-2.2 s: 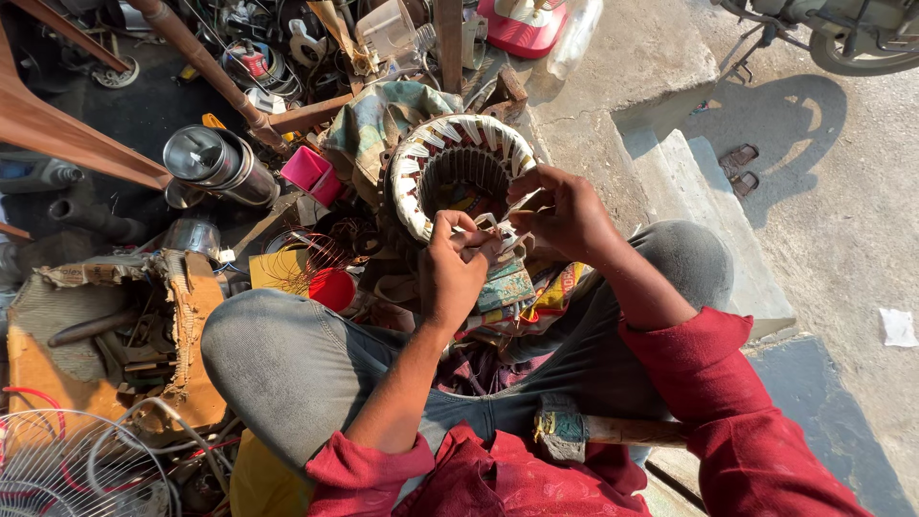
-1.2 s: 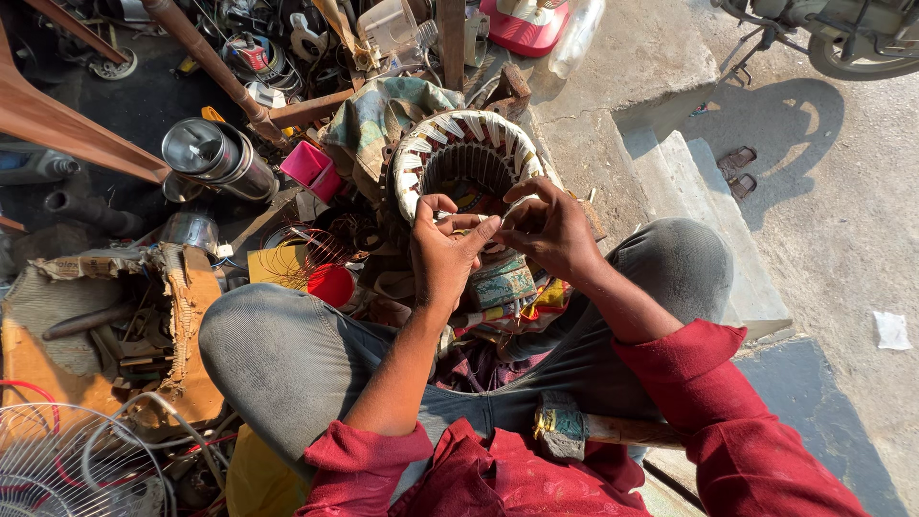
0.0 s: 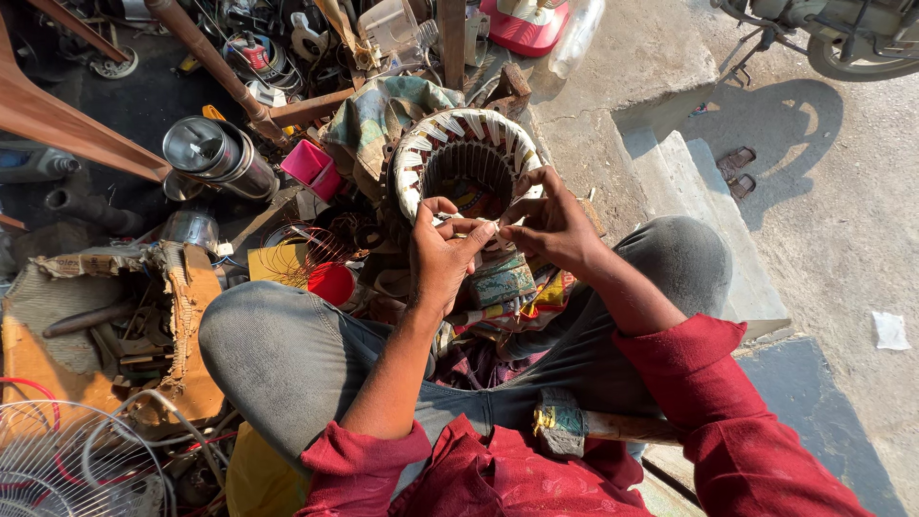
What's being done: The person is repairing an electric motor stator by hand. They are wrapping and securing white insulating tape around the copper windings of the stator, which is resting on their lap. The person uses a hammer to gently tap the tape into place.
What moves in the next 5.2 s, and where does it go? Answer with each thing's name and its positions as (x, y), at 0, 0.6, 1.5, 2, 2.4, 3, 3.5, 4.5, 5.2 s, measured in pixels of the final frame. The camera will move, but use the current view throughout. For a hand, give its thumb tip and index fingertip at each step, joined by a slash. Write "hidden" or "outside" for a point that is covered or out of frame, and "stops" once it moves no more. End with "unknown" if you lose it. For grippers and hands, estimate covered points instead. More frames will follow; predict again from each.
white insulating tape strip: (497, 225) (499, 230) (502, 236) (501, 237) (503, 234) (512, 238) (510, 256) (507, 248) (485, 242)
left hand: (489, 223)/(456, 209) (492, 233)/(465, 209) (503, 246)/(477, 201) (498, 249)/(471, 209) (509, 249)/(468, 196) (512, 257)/(493, 205) (506, 271)/(487, 244) (511, 264)/(489, 238) (488, 254)/(452, 214)
right hand: (504, 230)/(519, 192) (504, 233)/(526, 199) (515, 227)/(538, 196) (512, 232)/(539, 202) (514, 232)/(540, 199) (518, 234)/(546, 204) (518, 268)/(519, 230) (511, 258)/(524, 236) (497, 259)/(494, 248)

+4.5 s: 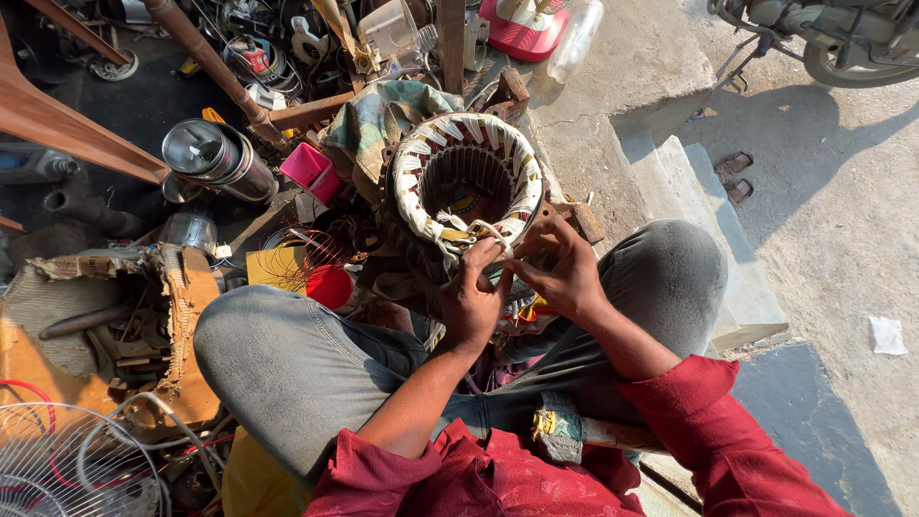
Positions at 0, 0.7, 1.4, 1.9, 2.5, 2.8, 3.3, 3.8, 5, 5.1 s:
white insulating tape strip: (507, 251) (485, 246) (511, 248) (514, 252) (511, 239) (506, 239) (500, 237) (499, 242) (508, 246) (509, 248)
left hand: (511, 268)/(489, 242) (488, 258)/(452, 218) (506, 259)/(474, 215) (505, 265)/(485, 237) (510, 256)/(477, 211) (508, 249)/(467, 192) (496, 241)/(453, 194) (498, 243)/(451, 192) (504, 253)/(471, 197) (506, 258)/(472, 194)
right hand: (511, 262)/(525, 240) (497, 263)/(495, 252) (516, 258)/(520, 254) (522, 257)/(540, 243) (525, 236)/(543, 220) (514, 253)/(515, 227) (513, 246)/(511, 241) (505, 256)/(509, 246) (518, 258)/(521, 252) (516, 258)/(519, 252)

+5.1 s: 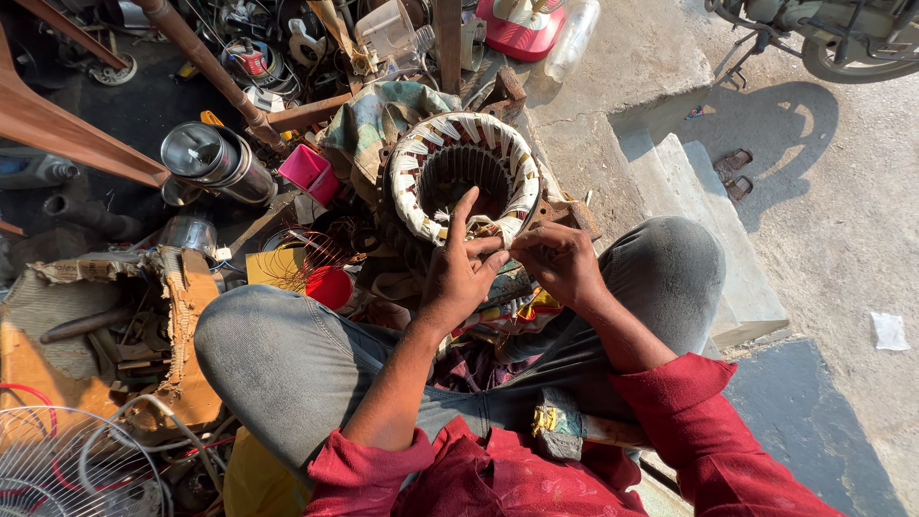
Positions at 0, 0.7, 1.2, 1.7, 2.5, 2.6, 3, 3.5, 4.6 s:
left hand: (504, 256)/(469, 192) (500, 265)/(489, 234) (501, 269)/(485, 253) (500, 269)/(479, 254) (493, 263)/(488, 230) (495, 269)/(492, 235) (493, 269)/(475, 244) (498, 275)/(482, 237) (502, 259)/(493, 226)
right hand: (514, 256)/(517, 250) (519, 254)/(521, 246) (518, 263)/(516, 250) (513, 262)/(515, 262) (503, 259)/(500, 242) (506, 261)/(504, 247) (512, 252)/(517, 251) (497, 276)/(500, 268) (512, 260)/(518, 253)

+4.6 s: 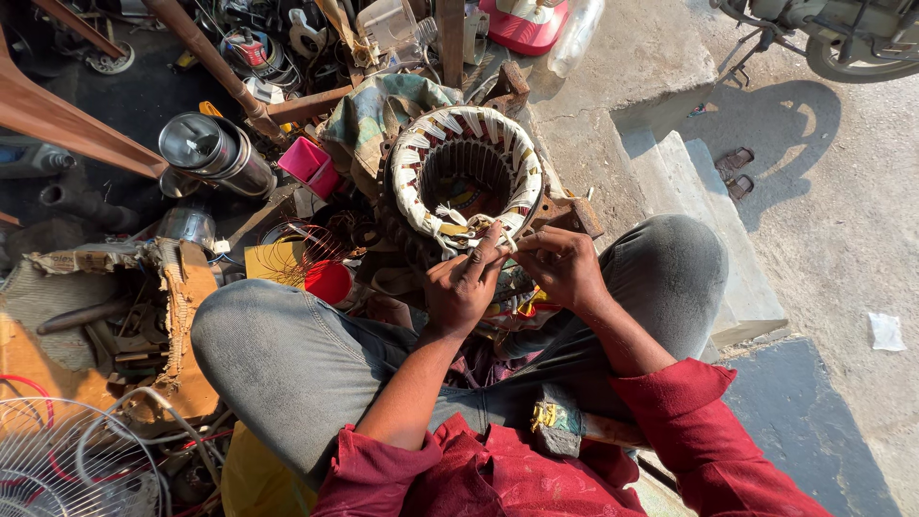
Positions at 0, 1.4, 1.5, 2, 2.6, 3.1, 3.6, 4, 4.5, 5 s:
left hand: (505, 256)/(497, 223) (504, 256)/(483, 229) (503, 256)/(480, 226) (506, 247)/(463, 198) (493, 240)/(453, 193) (501, 248)/(469, 207) (503, 258)/(493, 217) (505, 261)/(491, 236) (511, 266)/(493, 232) (502, 268)/(486, 251)

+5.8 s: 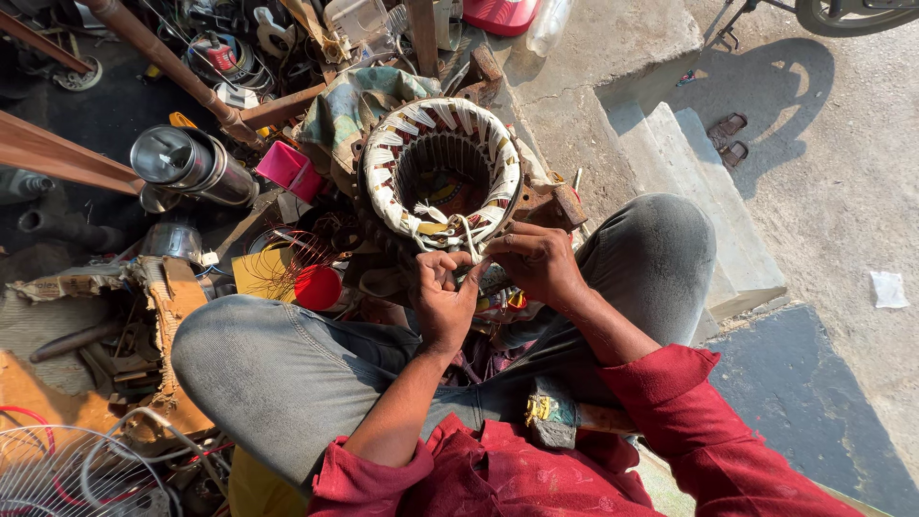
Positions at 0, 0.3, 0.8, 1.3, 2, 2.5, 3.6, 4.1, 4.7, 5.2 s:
white insulating tape strip: (477, 258) (473, 257) (475, 253) (480, 244) (479, 253) (472, 257) (475, 230) (474, 223) (467, 215) (463, 220)
left hand: (482, 267)/(452, 265) (478, 263)/(449, 265) (477, 267)/(454, 262) (479, 258)/(462, 243) (483, 260)/(458, 257) (485, 264)/(451, 255) (476, 256)/(445, 233) (485, 244)/(454, 208) (466, 229)/(467, 194) (455, 223)/(454, 215)
right hand: (494, 256)/(489, 246) (489, 267)/(481, 245) (491, 260)/(481, 246) (494, 248)/(492, 241) (494, 258)/(490, 249) (494, 271)/(477, 258) (487, 229)/(502, 212) (482, 225)/(503, 198) (480, 212)/(500, 192) (478, 210)/(510, 198)

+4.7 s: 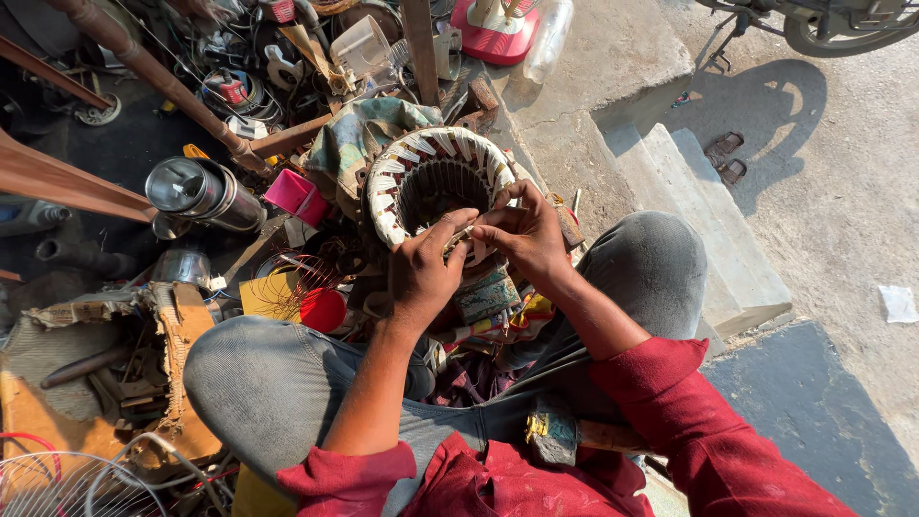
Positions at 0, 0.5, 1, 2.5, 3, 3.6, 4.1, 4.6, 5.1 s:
white insulating tape strip: (468, 230) (464, 234) (478, 246) (479, 247) (462, 232) (462, 240) (441, 278) (459, 286) (457, 305)
left hand: (466, 243)/(467, 210) (456, 237)/(455, 229) (481, 265)/(460, 235) (482, 271)/(460, 268) (465, 260)/(464, 258) (465, 268)/(469, 268) (452, 294)/(431, 283) (464, 315)/(459, 316) (457, 349)/(471, 340)
right hand: (481, 227)/(500, 207) (479, 225)/(509, 213) (491, 231)/(516, 216) (497, 240)/(506, 220) (470, 228)/(495, 219) (482, 223)/(465, 210) (479, 261)/(465, 223) stops

